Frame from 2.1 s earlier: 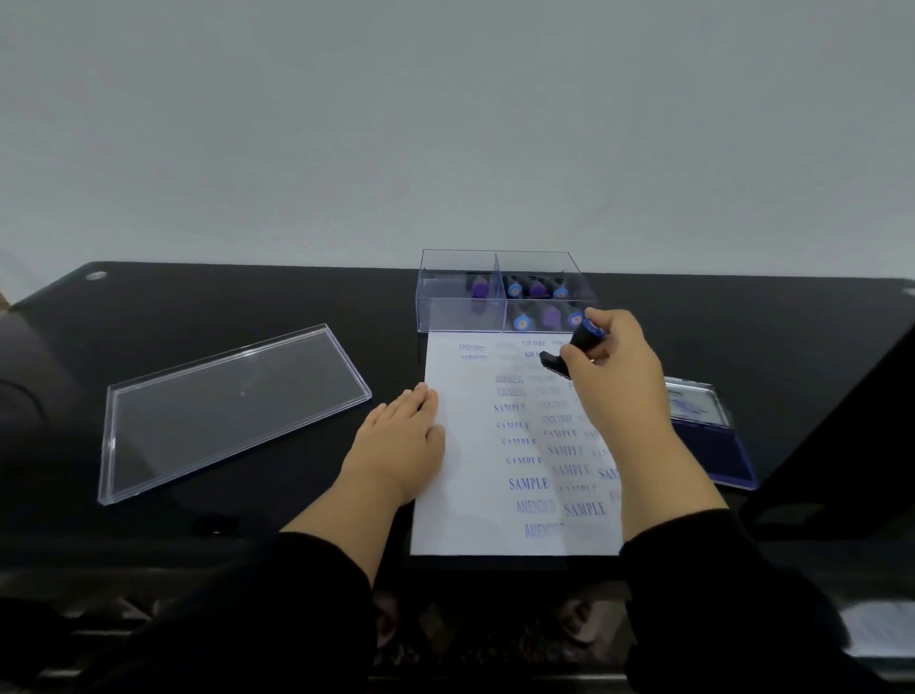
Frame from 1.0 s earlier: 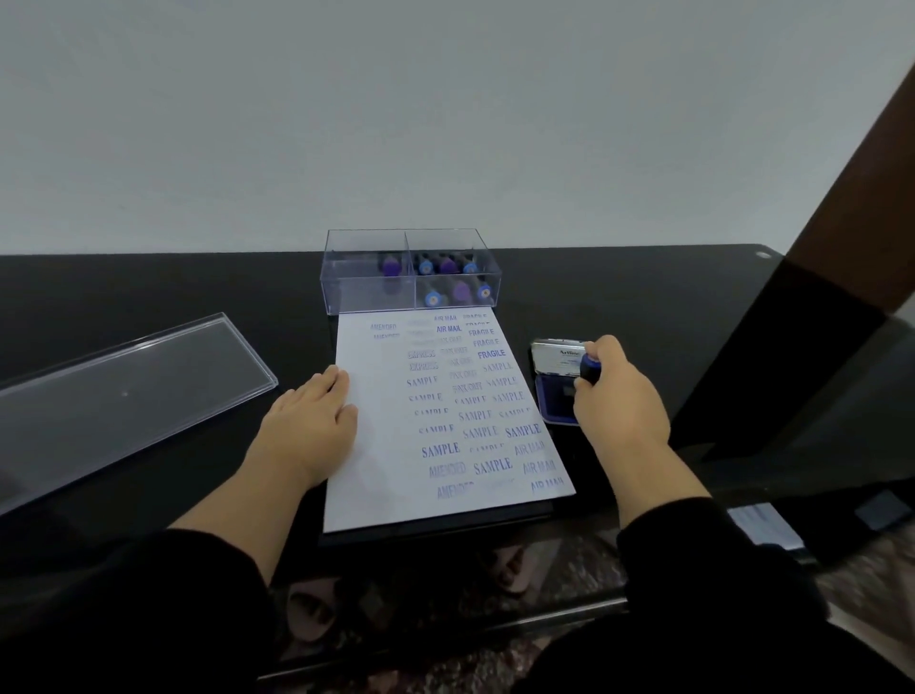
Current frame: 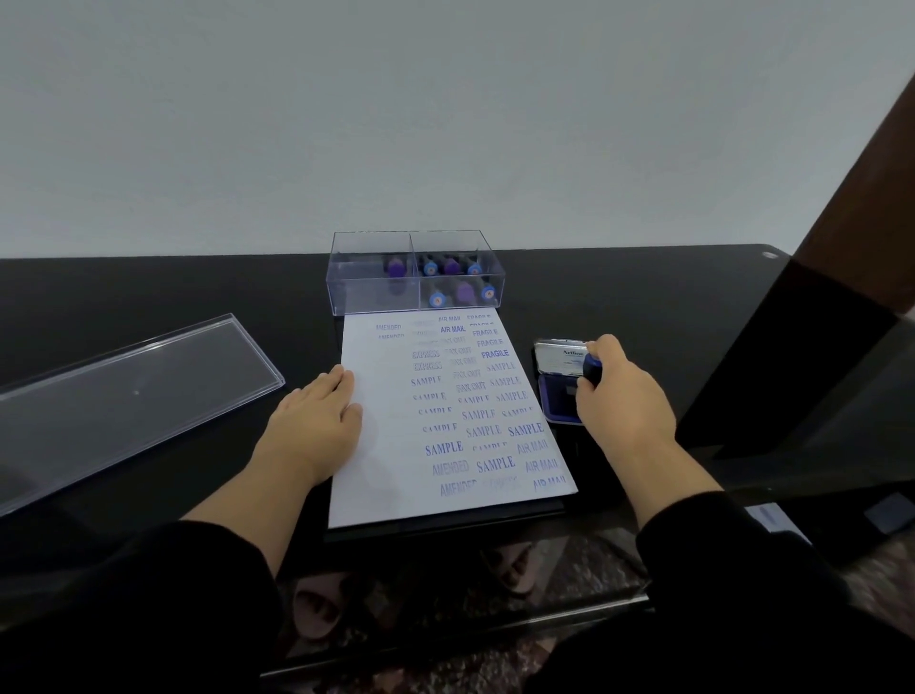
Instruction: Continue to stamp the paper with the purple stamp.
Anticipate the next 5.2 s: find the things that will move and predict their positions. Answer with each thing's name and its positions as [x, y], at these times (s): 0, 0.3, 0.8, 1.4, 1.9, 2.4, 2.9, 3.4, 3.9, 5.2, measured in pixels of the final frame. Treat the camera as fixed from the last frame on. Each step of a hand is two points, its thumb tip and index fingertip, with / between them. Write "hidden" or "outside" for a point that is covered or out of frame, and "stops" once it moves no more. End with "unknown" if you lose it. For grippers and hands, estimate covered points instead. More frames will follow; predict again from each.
black rubber stamp with blue-purple cap: [590, 372] [590, 371] [560, 342] [408, 306] [391, 318] [392, 323] [389, 324] [391, 322] [392, 324] [431, 292]
right hand: [591, 376]/[593, 358] [592, 378]/[594, 356] [553, 345]/[557, 317] [403, 307]/[402, 280] [386, 315]/[386, 293] [389, 321]/[388, 301] [385, 323]/[383, 303] [385, 322]/[383, 298] [386, 323]/[386, 304] [424, 290]/[430, 265]

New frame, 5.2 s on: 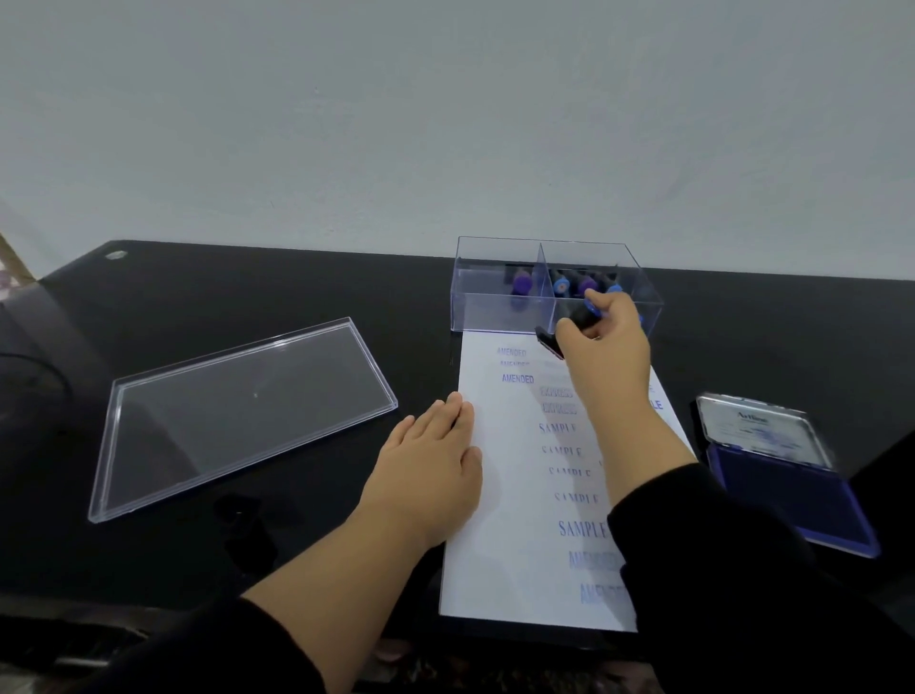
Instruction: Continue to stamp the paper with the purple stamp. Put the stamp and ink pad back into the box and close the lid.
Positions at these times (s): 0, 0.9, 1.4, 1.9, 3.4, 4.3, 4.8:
black rubber stamp with blue-purple cap: [576, 322] [576, 327] [583, 310] [573, 236] [480, 282] stops
left hand: [469, 431]/[468, 384] [470, 433]/[468, 384] [473, 423]/[472, 395] [478, 284]/[448, 264] [455, 282]/[453, 266] [536, 338]/[504, 297] [754, 536]/[691, 432]
right hand: [568, 318]/[581, 289] [566, 322]/[580, 293] [573, 303]/[591, 274] [558, 231]/[569, 203] [475, 272]/[466, 272] [592, 275]/[583, 287] [799, 392]/[769, 383]

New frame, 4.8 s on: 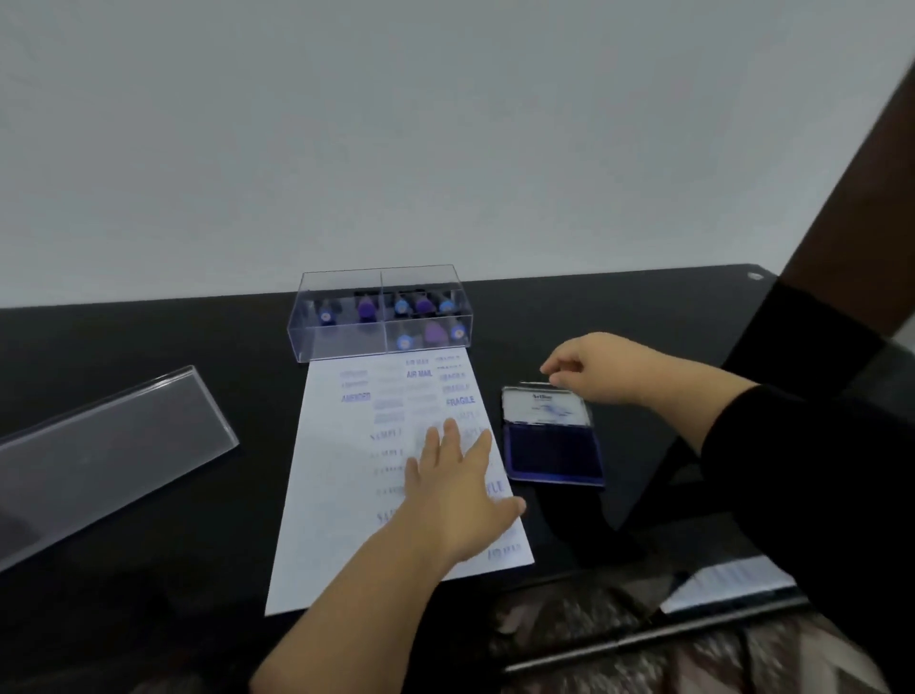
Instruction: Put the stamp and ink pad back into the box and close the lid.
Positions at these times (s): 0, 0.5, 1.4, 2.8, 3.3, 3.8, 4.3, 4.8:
Artline ink pad: [550, 432] [548, 437] [585, 431] [587, 441] stops
clear plastic compartment box: [383, 313] [383, 313] [383, 313] [383, 313] [383, 313] [386, 310] [387, 302] [390, 380]
left hand: [521, 490]/[484, 419] [528, 474]/[500, 420] [555, 451]/[530, 411] [547, 444]/[527, 415] [421, 336]/[412, 312] [310, 323]/[297, 314] [286, 314]/[297, 302] [261, 390]/[292, 401]
right hand: [549, 376]/[537, 371] [588, 398]/[574, 382] [626, 399]/[624, 397] [591, 431]/[600, 414] [488, 321]/[499, 310] [467, 310]/[464, 308] [483, 307]/[475, 304] [511, 380]/[497, 380]

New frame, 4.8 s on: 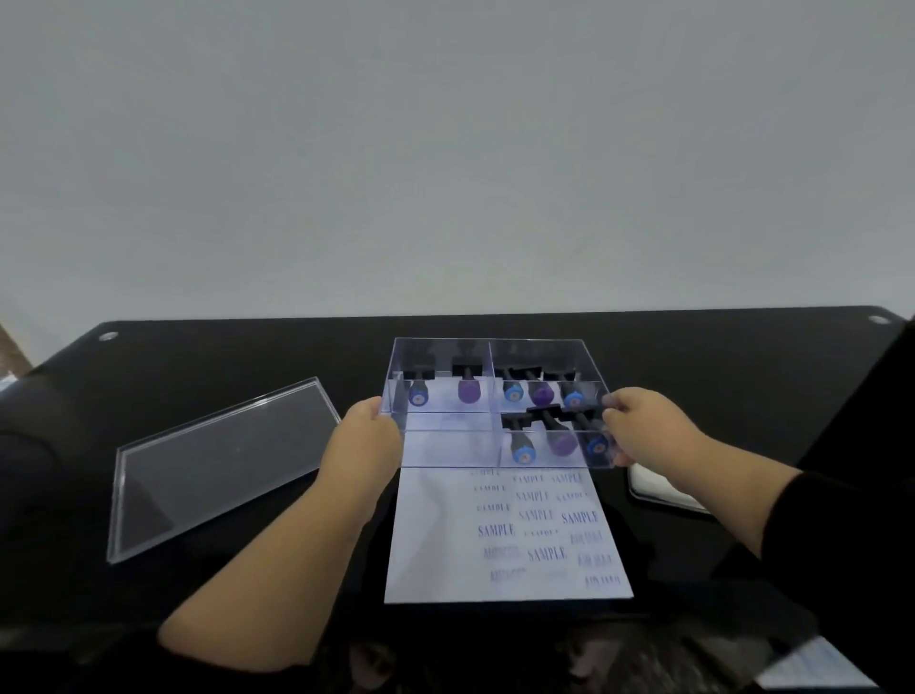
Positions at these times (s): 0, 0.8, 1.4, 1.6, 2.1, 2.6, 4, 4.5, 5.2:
Artline ink pad: [666, 489] [666, 489] [666, 489] [681, 480] [676, 476] [664, 415] [444, 459] [436, 462] [444, 479]
clear plastic compartment box: [496, 405] [492, 448] stops
left hand: [386, 404]/[411, 417] [407, 475]/[378, 442] [550, 453]/[538, 412] [552, 455]/[537, 415] [549, 455]/[538, 416] [518, 452]/[514, 409] [385, 446]/[388, 423] [384, 445]/[388, 423] [391, 443]/[398, 426]
right hand: [609, 414]/[594, 412] [595, 456]/[592, 466] [717, 514]/[676, 430] [725, 527]/[677, 435] [715, 511]/[666, 437] [716, 434]/[643, 373] [454, 472]/[424, 427] [440, 478]/[437, 429] [455, 456]/[452, 469]

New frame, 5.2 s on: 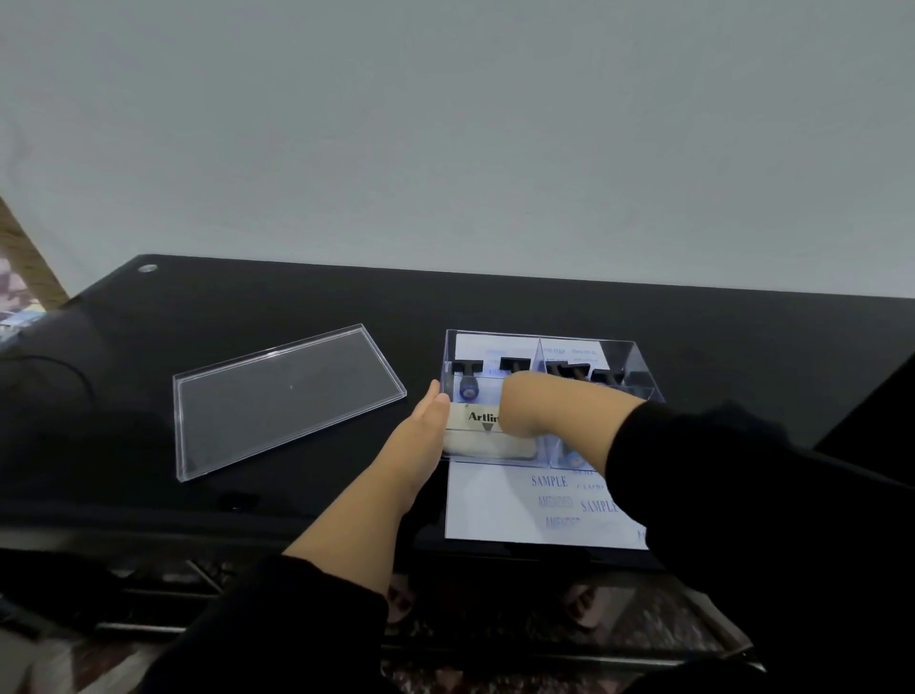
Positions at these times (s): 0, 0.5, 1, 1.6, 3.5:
clear plastic lid: [287, 398] [287, 398] [301, 395] [300, 380] [541, 383]
left hand: [452, 389]/[452, 375] [389, 398]/[390, 380] [200, 409]/[183, 389] [183, 405]/[171, 369] [448, 380]/[455, 343]
right hand: [515, 406]/[518, 416] [453, 344]/[445, 343] [371, 368]/[374, 363] [393, 356]/[378, 353] [659, 392]/[666, 396]

